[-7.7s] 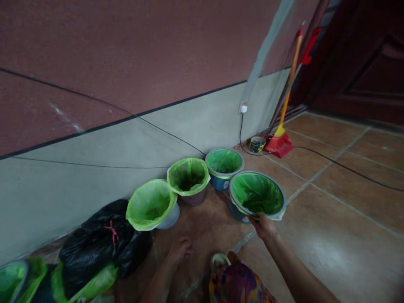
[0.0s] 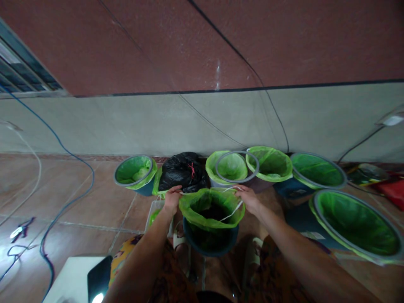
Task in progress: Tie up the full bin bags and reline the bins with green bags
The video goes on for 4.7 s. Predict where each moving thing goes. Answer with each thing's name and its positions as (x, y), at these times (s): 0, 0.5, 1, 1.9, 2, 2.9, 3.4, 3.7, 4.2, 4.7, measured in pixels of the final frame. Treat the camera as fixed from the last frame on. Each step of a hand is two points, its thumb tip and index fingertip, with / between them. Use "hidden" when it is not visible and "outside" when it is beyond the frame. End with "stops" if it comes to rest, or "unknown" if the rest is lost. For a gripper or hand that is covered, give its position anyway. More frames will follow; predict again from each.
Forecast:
full green bag with white drawstring: (211, 210) (211, 212) (213, 215) (200, 207) (199, 207) (199, 207) (199, 208) (200, 207) (210, 208) (216, 210)
left hand: (181, 196)/(183, 186) (186, 196)/(186, 187) (194, 200)/(195, 200) (226, 204)/(226, 199) (235, 208)/(235, 204) (218, 200)/(221, 206) (227, 205)/(226, 211) (226, 205)/(225, 210) (178, 201)/(177, 202) (175, 203)/(179, 205)
right hand: (235, 196)/(232, 189) (234, 191)/(233, 193) (232, 195)/(232, 197) (233, 201)/(231, 197) (232, 200)/(230, 196) (238, 204)/(227, 190) (228, 204)/(223, 196) (229, 202)/(226, 196) (243, 193)/(235, 187) (257, 195)/(254, 198)

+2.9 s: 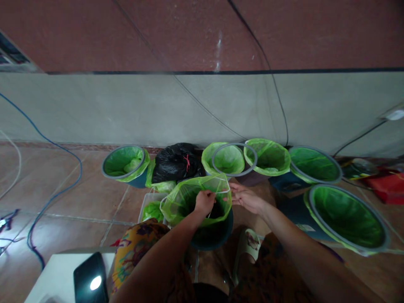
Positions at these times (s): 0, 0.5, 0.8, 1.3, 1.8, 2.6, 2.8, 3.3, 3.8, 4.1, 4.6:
full green bag with white drawstring: (193, 202) (193, 203) (194, 202) (205, 203) (210, 205) (212, 215) (212, 216) (210, 214) (213, 217) (212, 212) (219, 216)
left hand: (214, 195)/(216, 201) (222, 200)/(221, 206) (221, 200)/(220, 205) (171, 196)/(170, 196) (168, 198)/(172, 199) (202, 185)/(203, 187) (201, 178)/(201, 177) (201, 178)/(204, 176) (214, 193)/(216, 198) (207, 185)/(210, 189) (221, 206)/(225, 210)
right hand: (234, 200)/(223, 185) (223, 200)/(219, 191) (225, 197)/(221, 191) (240, 188)/(231, 181) (253, 190)/(250, 193) (226, 178)/(226, 182) (210, 191)/(211, 186) (203, 184)/(203, 194) (222, 169)/(219, 176) (224, 167)/(222, 170) (222, 166)/(214, 170)

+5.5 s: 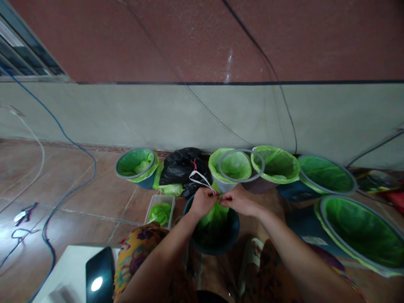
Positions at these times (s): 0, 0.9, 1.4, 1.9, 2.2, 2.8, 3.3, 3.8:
left hand: (217, 197)/(221, 198) (218, 194)/(221, 193) (214, 193)/(213, 198) (211, 190)/(211, 197) (223, 197)/(221, 197) (221, 192)/(221, 196) (218, 197)/(216, 196) (213, 194)/(218, 188)
right hand: (221, 202)/(226, 209) (219, 197)/(217, 198) (225, 188)/(225, 193) (225, 191)/(224, 197) (220, 193)/(223, 200) (219, 194)/(215, 194) (218, 201)/(220, 205) (218, 193)/(214, 195)

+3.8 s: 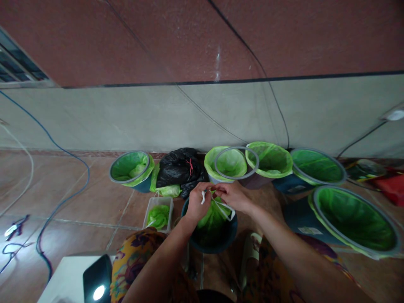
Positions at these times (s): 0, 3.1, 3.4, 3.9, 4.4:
full green bag with white drawstring: (213, 219) (169, 149) (166, 150) (170, 156) (168, 157)
left hand: (208, 193)/(214, 187) (168, 168)/(159, 160) (170, 160)/(161, 151) (175, 170)/(170, 163) (152, 216)/(149, 211)
right hand: (214, 192)/(210, 194) (183, 158)/(186, 156) (175, 145)/(179, 136) (178, 163)/(182, 159) (173, 182)/(172, 180)

